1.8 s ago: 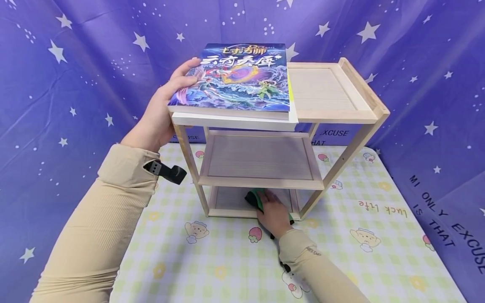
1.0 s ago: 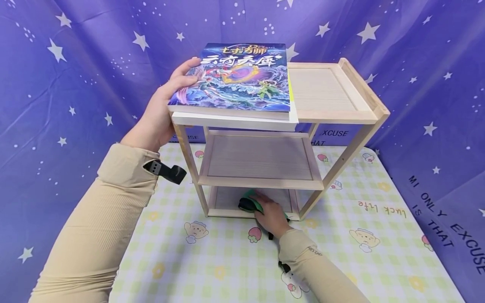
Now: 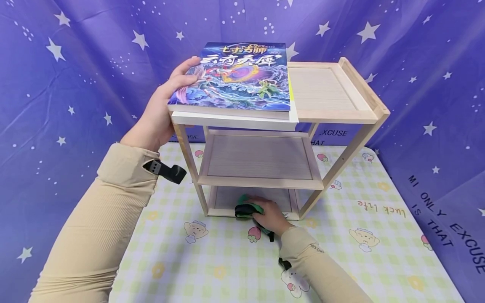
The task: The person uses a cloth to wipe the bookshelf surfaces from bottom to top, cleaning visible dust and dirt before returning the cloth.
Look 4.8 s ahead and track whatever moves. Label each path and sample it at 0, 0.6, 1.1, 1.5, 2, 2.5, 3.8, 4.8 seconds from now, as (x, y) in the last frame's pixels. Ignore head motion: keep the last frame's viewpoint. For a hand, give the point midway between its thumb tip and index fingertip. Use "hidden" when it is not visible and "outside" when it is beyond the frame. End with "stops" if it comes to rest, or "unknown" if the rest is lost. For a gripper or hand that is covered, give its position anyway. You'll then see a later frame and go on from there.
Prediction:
green and black cloth: (248, 209) (240, 211) (229, 211) (220, 209) (219, 208) (218, 204) (222, 208) (226, 211)
right hand: (254, 209) (245, 214) (232, 217) (222, 215) (224, 212) (226, 206) (229, 211) (234, 215)

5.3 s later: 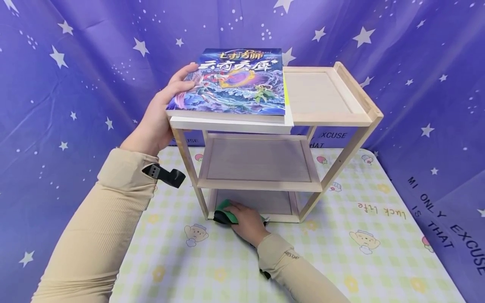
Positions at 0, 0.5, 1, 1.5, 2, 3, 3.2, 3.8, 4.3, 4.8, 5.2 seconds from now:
green and black cloth: (226, 214) (229, 214) (237, 215) (244, 217) (258, 218) (311, 239) (320, 235) (322, 212) (323, 207) (318, 203) (316, 199)
right hand: (234, 218) (237, 218) (244, 219) (253, 219) (266, 220) (317, 226) (331, 224) (343, 199) (352, 201) (339, 196) (331, 188)

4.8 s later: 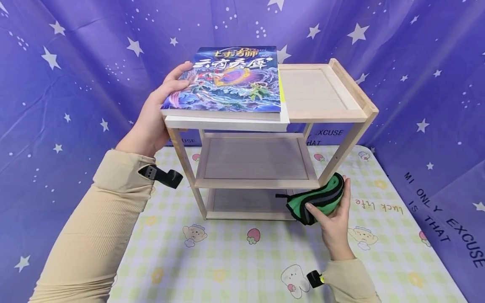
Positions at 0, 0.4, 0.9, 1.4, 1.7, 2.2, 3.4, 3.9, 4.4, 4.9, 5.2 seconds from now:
green and black cloth: (316, 200) (314, 196) (313, 194) (313, 195) (312, 198) (306, 206) (300, 216) (300, 217) (301, 219) (301, 217) (305, 211)
right hand: (337, 193) (328, 185) (325, 182) (324, 183) (323, 185) (317, 194) (312, 204) (311, 206) (312, 207) (315, 206) (318, 200)

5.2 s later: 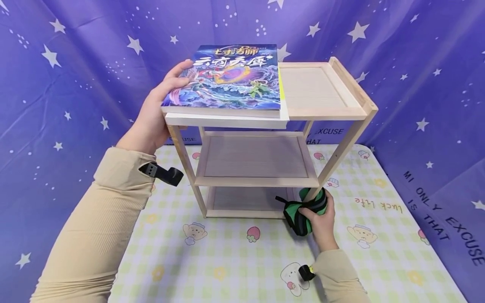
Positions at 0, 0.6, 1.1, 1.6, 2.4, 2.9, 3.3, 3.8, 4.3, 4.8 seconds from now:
green and black cloth: (305, 210) (314, 197) (313, 197) (304, 208) (300, 215) (303, 225) (300, 232) (285, 233) (270, 227) (256, 219)
right hand: (318, 198) (326, 183) (324, 184) (316, 196) (313, 205) (317, 215) (311, 223) (297, 221) (282, 215) (266, 206)

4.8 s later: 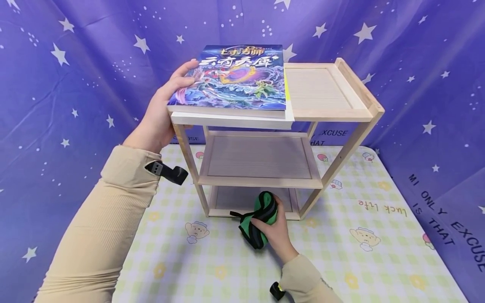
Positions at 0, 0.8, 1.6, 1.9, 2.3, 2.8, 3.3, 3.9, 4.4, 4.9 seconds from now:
green and black cloth: (258, 219) (233, 212) (211, 210) (207, 209) (204, 209) (204, 208) (204, 208) (207, 211) (209, 214) (210, 216)
right hand: (269, 206) (243, 196) (218, 193) (212, 190) (205, 188) (202, 185) (204, 186) (206, 190) (208, 196) (209, 202)

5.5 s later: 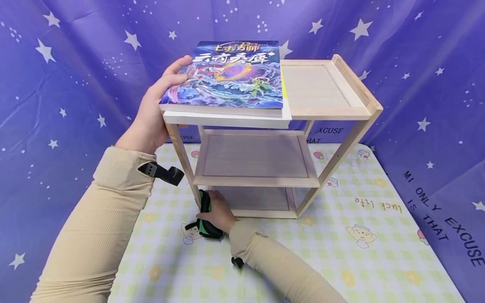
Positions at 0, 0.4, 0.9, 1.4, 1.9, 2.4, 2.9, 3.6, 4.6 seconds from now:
green and black cloth: (207, 217) (208, 216) (206, 210) (204, 205) (202, 204) (200, 206) (199, 207) (201, 212) (206, 216)
right hand: (206, 204) (205, 200) (204, 189) (199, 185) (195, 188) (193, 191) (194, 190) (197, 190) (200, 200)

